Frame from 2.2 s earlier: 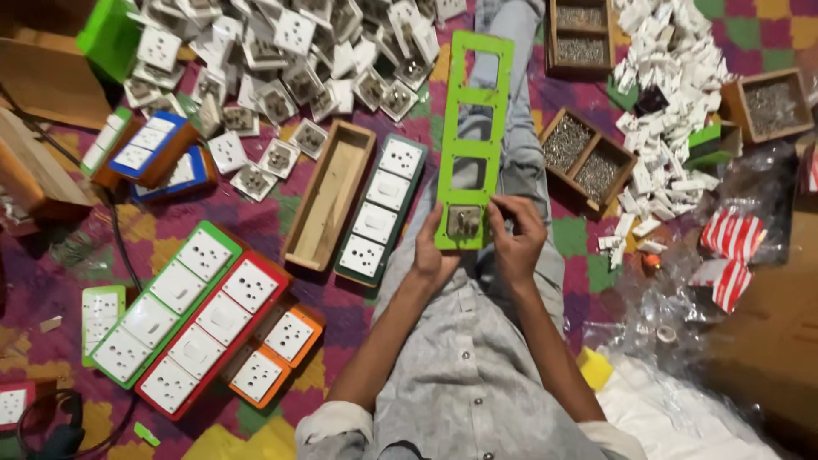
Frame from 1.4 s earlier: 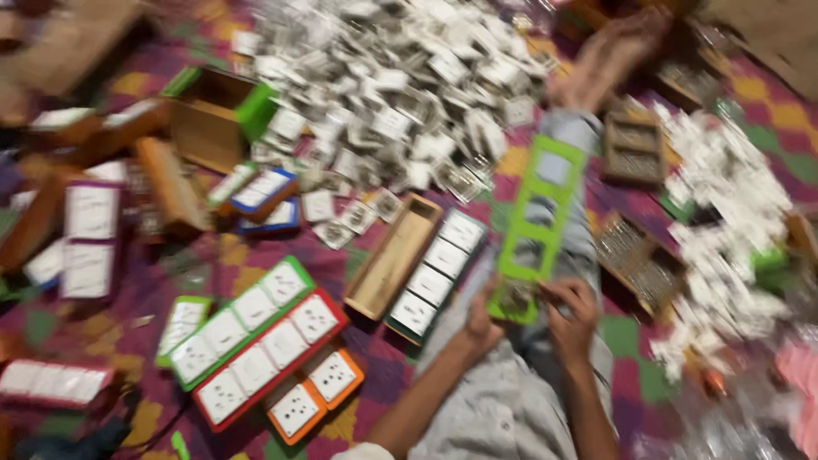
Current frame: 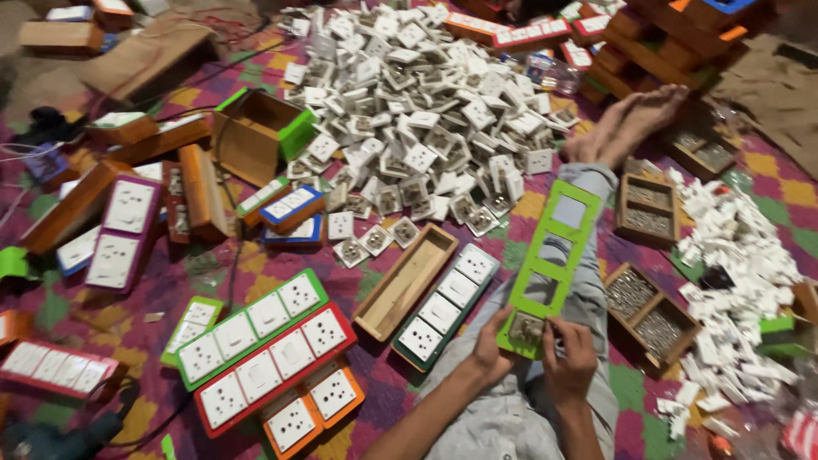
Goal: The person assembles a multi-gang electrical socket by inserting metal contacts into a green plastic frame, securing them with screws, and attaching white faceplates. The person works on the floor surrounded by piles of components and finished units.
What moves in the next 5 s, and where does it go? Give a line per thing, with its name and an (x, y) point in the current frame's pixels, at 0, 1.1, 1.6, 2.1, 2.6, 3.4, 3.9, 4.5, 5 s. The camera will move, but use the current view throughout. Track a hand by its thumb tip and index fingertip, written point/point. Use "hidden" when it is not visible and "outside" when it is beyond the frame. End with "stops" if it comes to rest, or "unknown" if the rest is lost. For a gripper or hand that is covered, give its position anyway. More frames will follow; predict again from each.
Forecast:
green four-gang frame with socket: (550, 268) (546, 278) (559, 272) (568, 258) (562, 269) (550, 270) (547, 272) (556, 266) (623, 307)
left hand: (507, 307)/(534, 308) (502, 311)/(534, 314) (514, 310)/(544, 308) (527, 306)/(556, 305) (517, 308)/(548, 308) (509, 303)/(538, 303) (506, 303)/(536, 306) (547, 343)/(536, 309) (575, 365)/(564, 321)
right hand: (548, 328)/(553, 319) (549, 342)/(552, 328) (557, 340)/(559, 328) (575, 333)/(579, 327) (566, 339)/(572, 330) (555, 337)/(565, 317) (549, 335)/(554, 326) (570, 359)/(565, 323) (596, 376)/(594, 369)

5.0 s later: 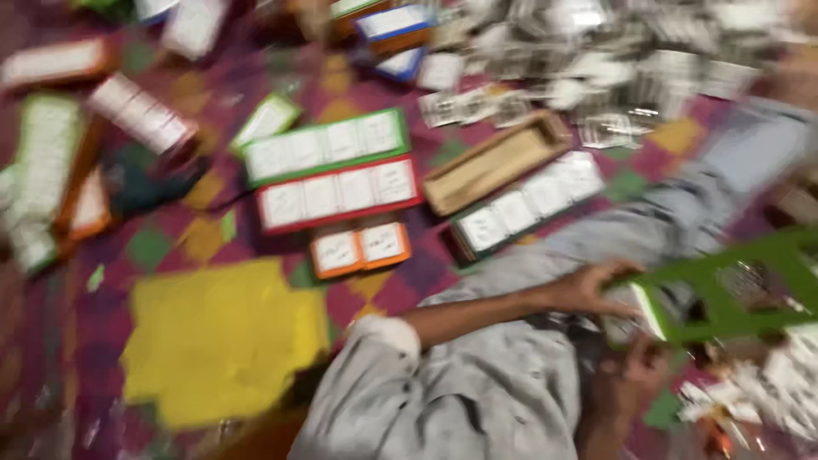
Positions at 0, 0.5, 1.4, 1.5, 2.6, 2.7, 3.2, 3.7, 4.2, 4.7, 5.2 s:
green four-gang frame with socket: (735, 289) (682, 243) (650, 247) (646, 246) (631, 260) (632, 261) (638, 267) (642, 265) (661, 263) (657, 264) (631, 239)
left hand: (635, 318)/(646, 272) (646, 308)/(648, 294) (611, 312)/(627, 292) (607, 314)/(622, 294) (598, 320)/(615, 300) (598, 321)/(615, 301) (604, 326)/(620, 306) (601, 325)/(618, 305) (600, 323)/(620, 305) (606, 319)/(626, 300) (616, 294)/(597, 229)
right hand: (646, 336)/(646, 328) (708, 330)/(710, 332) (727, 328)/(728, 336) (726, 331)/(726, 339) (714, 301)/(719, 301) (711, 300)/(720, 301) (724, 301)/(732, 303) (625, 336)/(633, 336) (604, 324)/(627, 329) (619, 320)/(638, 323) (633, 330)/(596, 332)

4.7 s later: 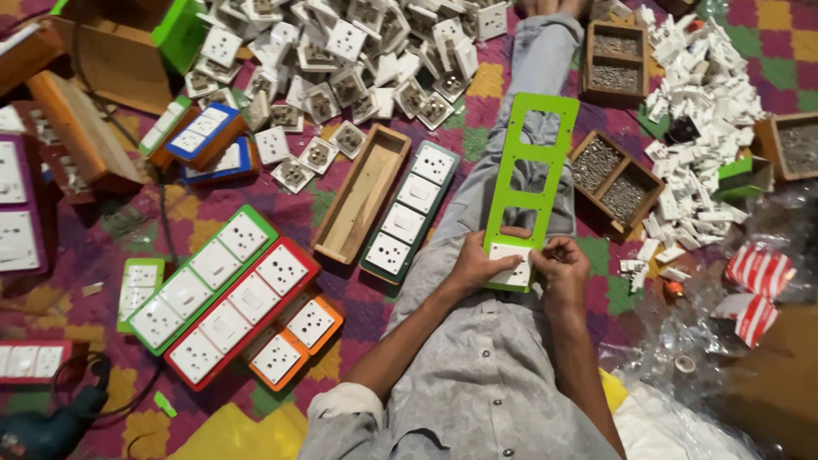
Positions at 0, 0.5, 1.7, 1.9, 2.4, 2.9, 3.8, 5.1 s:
green four-gang frame with socket: (528, 192) (491, 190) (485, 228) (482, 234) (480, 221) (492, 232) stops
left hand: (520, 260)/(525, 235) (504, 241)/(461, 200) (467, 207)/(512, 191) (455, 201)/(503, 192) (458, 186)/(500, 184) (481, 200)/(515, 197) (482, 206)/(514, 202) (478, 209)/(513, 202)
right hand: (534, 251)/(548, 244) (540, 257)/(519, 275) (618, 205)/(626, 193) (620, 205)/(624, 207) (623, 197)/(626, 196) (605, 193)/(611, 192) (525, 203)/(531, 197) (520, 207)/(527, 203)

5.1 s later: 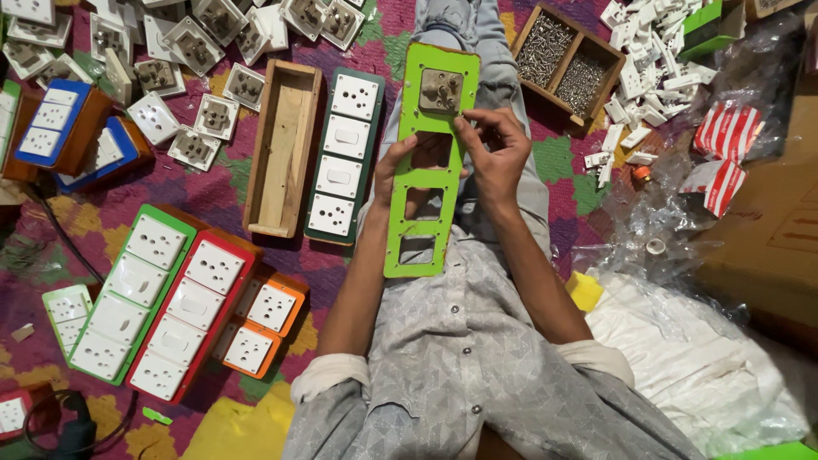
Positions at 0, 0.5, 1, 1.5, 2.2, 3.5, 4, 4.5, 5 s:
green four-gang frame with socket: (429, 164) (428, 165) (428, 164) (431, 163) (430, 163) (429, 162) (428, 163) (426, 164) (437, 140)
left hand: (410, 139)/(450, 119) (410, 141)/(449, 120) (407, 141)/(446, 122) (410, 140)/(447, 121) (412, 145)/(448, 119) (414, 147)/(446, 117) (410, 147)/(443, 119) (409, 147)/(442, 119) (432, 143)/(424, 84)
right hand: (459, 123)/(466, 116) (459, 122)/(464, 116) (451, 131)/(463, 129) (465, 124)/(471, 126) (472, 129)/(475, 117) (452, 129)/(462, 126) (456, 145)/(471, 114) (451, 147)/(458, 122) (452, 222)/(472, 150)

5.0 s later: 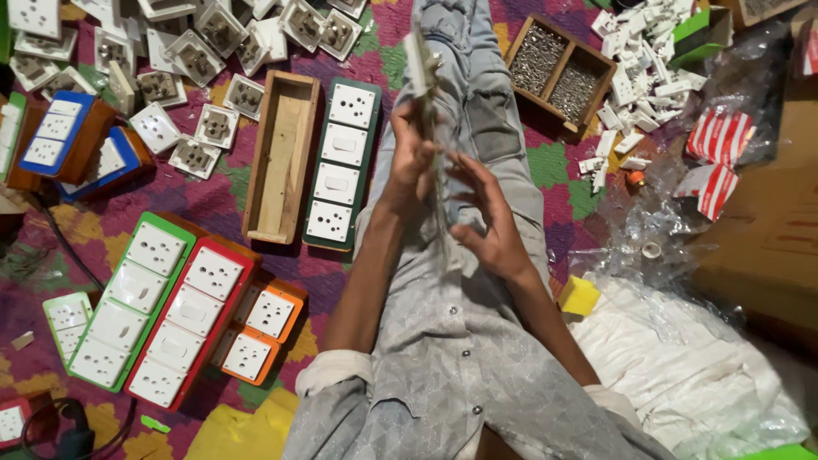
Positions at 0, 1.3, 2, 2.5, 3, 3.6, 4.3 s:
green four-gang frame with socket: (431, 147) (396, 204) (396, 206) (396, 205) (396, 201) (398, 200) (404, 190)
left hand: (426, 150)/(418, 93) (459, 162)/(452, 158) (472, 178)/(453, 164) (473, 179)/(452, 164) (473, 175)/(453, 158) (474, 171)/(453, 160) (472, 163)/(448, 152)
right hand: (446, 227)/(465, 156) (542, 84)/(540, 78) (544, 75)/(545, 71) (545, 81)/(540, 69) (546, 84)/(540, 70) (545, 72)/(546, 64) (527, 70)/(532, 65)

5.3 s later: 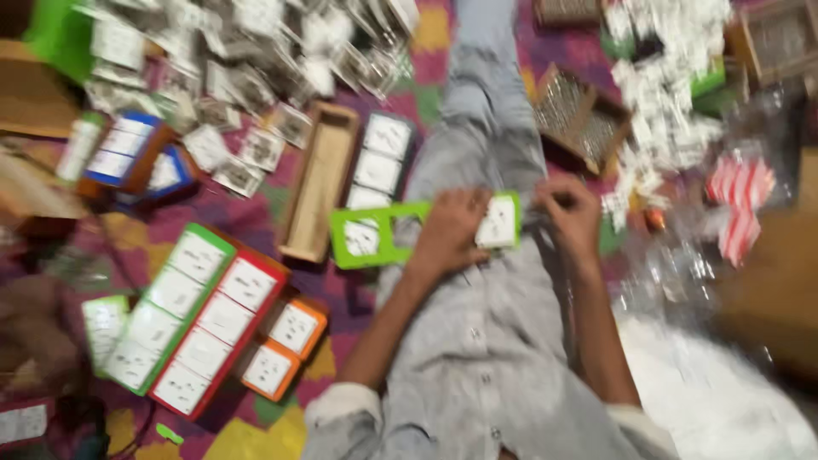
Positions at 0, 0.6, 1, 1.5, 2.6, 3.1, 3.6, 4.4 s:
green four-gang frame with socket: (426, 229) (421, 236) (427, 232) (427, 227) (444, 230) (456, 229) (458, 229) (453, 233)
left hand: (494, 253)/(491, 194) (492, 249)/(492, 191) (492, 251)/(499, 195) (488, 257)/(510, 204) (414, 157)/(459, 141) (431, 153)/(473, 141) (434, 151)/(477, 141) (430, 154)/(470, 149)
right hand: (540, 197)/(542, 193) (513, 213)/(518, 205) (505, 202)/(524, 191) (531, 212)/(527, 201) (583, 145)/(585, 139) (583, 139)/(585, 135) (588, 120)/(596, 120) (490, 155)/(488, 144)

